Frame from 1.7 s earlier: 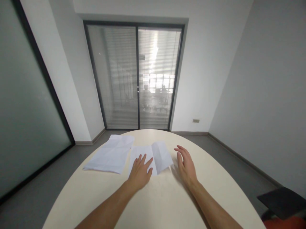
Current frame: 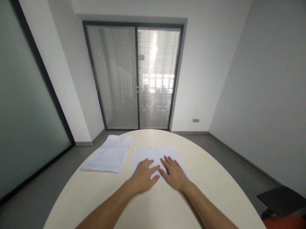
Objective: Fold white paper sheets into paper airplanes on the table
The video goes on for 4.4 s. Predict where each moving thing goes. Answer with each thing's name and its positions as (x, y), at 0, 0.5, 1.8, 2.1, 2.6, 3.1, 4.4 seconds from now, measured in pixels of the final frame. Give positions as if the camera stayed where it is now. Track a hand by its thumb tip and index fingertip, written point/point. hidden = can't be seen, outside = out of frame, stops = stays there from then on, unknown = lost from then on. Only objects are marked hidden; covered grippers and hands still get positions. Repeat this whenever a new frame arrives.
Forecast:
white paper sheet: (157, 160) (156, 160) (159, 162) (158, 160) (158, 160) (157, 159) (151, 154)
left hand: (158, 175)/(159, 166) (154, 174)/(156, 163) (153, 171)/(154, 159) (153, 170)/(154, 158) (153, 170)/(153, 158) (156, 180)/(156, 162) (153, 177)/(154, 163)
right hand: (160, 170)/(160, 159) (166, 165)/(166, 156) (166, 161)/(164, 158) (164, 162)/(162, 159) (164, 163)/(161, 158) (165, 160)/(162, 157) (160, 166)/(159, 161)

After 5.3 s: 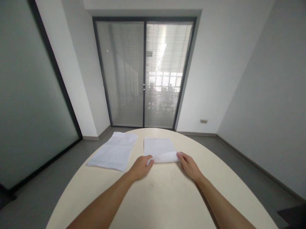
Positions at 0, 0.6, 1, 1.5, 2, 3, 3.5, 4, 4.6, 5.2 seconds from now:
white paper sheet: (160, 151) (161, 153) (161, 153) (161, 151) (162, 157) (160, 162) (161, 162) (161, 164) (163, 164) (160, 161)
left hand: (153, 161)/(154, 161) (149, 153)/(149, 155) (148, 153)/(144, 145) (146, 153)/(143, 145) (149, 160)/(151, 148) (160, 173)/(159, 160) (155, 167)/(155, 157) (158, 171)/(160, 161) (158, 169)/(158, 159) (161, 174)/(159, 159)
right hand: (178, 154)/(176, 160) (177, 154)/(173, 155) (178, 153)/(177, 159) (178, 153)/(177, 151) (176, 158)/(176, 150) (167, 167)/(166, 157) (167, 165)/(166, 156) (165, 169)/(163, 158) (171, 161)/(170, 156) (167, 165)/(168, 156)

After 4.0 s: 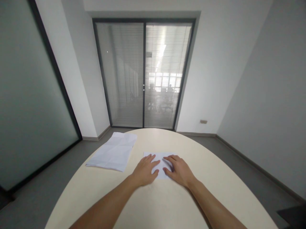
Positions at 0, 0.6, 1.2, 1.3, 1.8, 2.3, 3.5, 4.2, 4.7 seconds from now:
white paper sheet: (161, 164) (163, 165) (160, 161) (160, 161) (158, 158) (158, 157) (160, 155) (165, 159) (162, 154)
left hand: (158, 171)/(160, 161) (158, 169)/(158, 159) (161, 174)/(159, 159) (161, 176)/(160, 161) (160, 171)/(159, 160) (157, 167)/(159, 164) (149, 153)/(149, 152) (159, 166)/(163, 154) (160, 168)/(161, 160)
right hand: (165, 169)/(163, 158) (170, 161)/(170, 156) (167, 165)/(167, 156) (167, 164)/(168, 155) (163, 172)/(159, 164) (164, 166)/(161, 164) (173, 156)/(171, 157) (174, 153)/(173, 149) (177, 154)/(169, 156)

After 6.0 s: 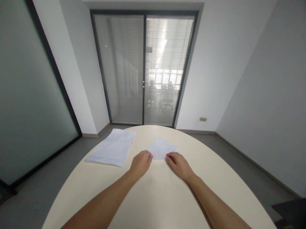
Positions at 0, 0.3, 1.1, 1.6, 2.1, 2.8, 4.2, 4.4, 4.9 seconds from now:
white paper sheet: (160, 150) (160, 151) (160, 150) (158, 153) (158, 154) (158, 154) (158, 156) (158, 156) (161, 159)
left hand: (151, 156)/(151, 158) (150, 156)/(150, 158) (149, 156)/(151, 155) (155, 161)/(153, 154) (154, 163)/(152, 153) (156, 162)/(156, 157) (157, 167)/(160, 163) (158, 171)/(160, 161) (159, 169)/(162, 164)
right hand: (167, 157)/(165, 158) (168, 158)/(164, 155) (166, 162)/(161, 159) (164, 170)/(157, 164) (165, 169)/(159, 163) (164, 168)/(159, 161) (164, 163)/(160, 156) (164, 165)/(159, 158) (168, 159)/(165, 157)

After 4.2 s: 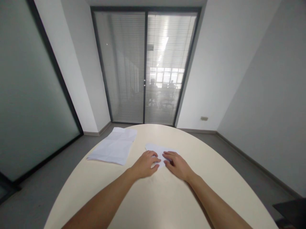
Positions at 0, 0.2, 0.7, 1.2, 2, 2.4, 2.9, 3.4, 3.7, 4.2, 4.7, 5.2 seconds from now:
white paper sheet: (160, 155) (160, 155) (162, 158) (163, 160) (163, 161) (163, 161) (163, 161) (162, 160) (162, 159) (162, 158) (160, 156) (159, 153)
left hand: (158, 166)/(161, 162) (159, 169)/(162, 160) (161, 168)/(164, 163) (161, 170)/(163, 164) (159, 170)/(160, 161) (160, 169)/(161, 160) (160, 168)/(163, 156) (158, 166)/(161, 158) (158, 167)/(161, 161) (158, 164)/(159, 157) stops
right hand: (165, 162)/(161, 155) (166, 163)/(161, 157) (169, 158)/(166, 156) (168, 160)/(167, 151) (168, 161)/(166, 152) (168, 161)/(165, 154) (169, 160)/(164, 153) (168, 159)/(162, 153) (167, 160)/(163, 159) stops

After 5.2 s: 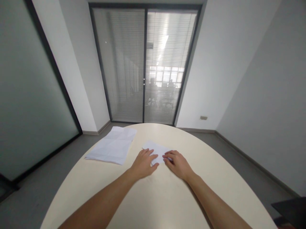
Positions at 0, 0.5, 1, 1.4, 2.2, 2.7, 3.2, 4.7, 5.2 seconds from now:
left hand: (157, 164)/(158, 156) (152, 161)/(160, 156) (157, 163)/(159, 158) (159, 168)/(161, 160) (156, 162)/(158, 156) (153, 154)/(155, 152) (150, 149)/(149, 146) (155, 168)/(162, 163) (156, 165)/(160, 160)

